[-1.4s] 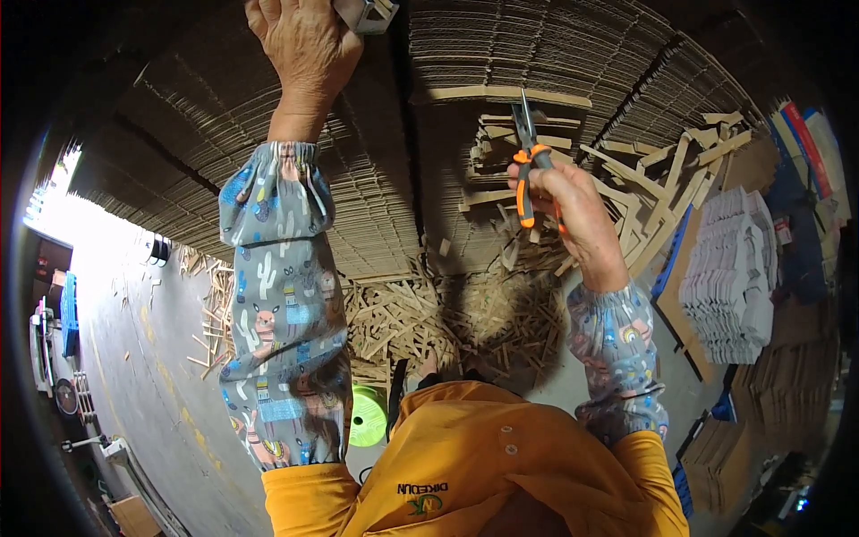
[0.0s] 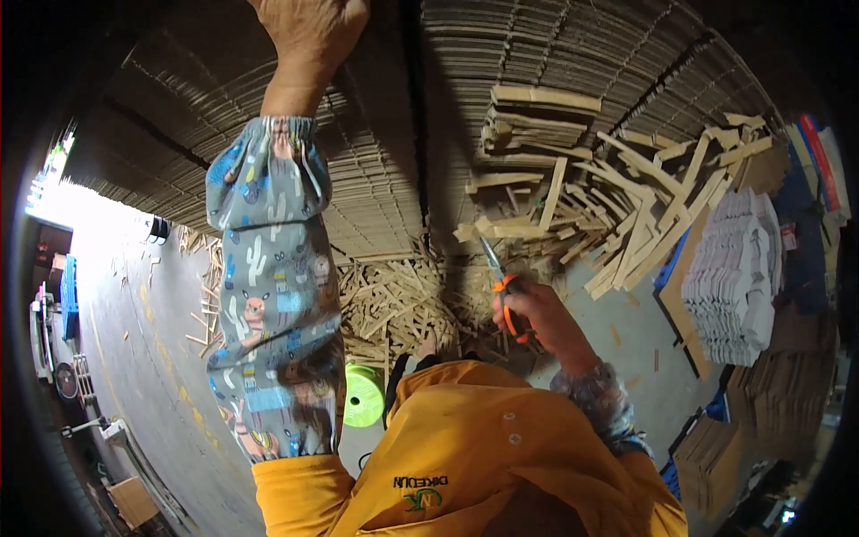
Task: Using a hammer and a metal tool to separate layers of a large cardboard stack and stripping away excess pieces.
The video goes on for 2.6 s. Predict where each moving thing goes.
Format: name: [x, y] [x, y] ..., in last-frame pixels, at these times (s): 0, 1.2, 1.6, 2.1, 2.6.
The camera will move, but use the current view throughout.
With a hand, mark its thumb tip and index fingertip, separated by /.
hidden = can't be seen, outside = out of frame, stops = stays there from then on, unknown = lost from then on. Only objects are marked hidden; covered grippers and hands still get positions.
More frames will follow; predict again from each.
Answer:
orange and black needle-nose pliers: [503, 285] [525, 185] [529, 270] [510, 280] [526, 189]
right hand: [511, 288]/[498, 297] [533, 196]/[518, 203] [540, 283]/[525, 283] [514, 282]/[505, 293] [530, 203]/[517, 208]

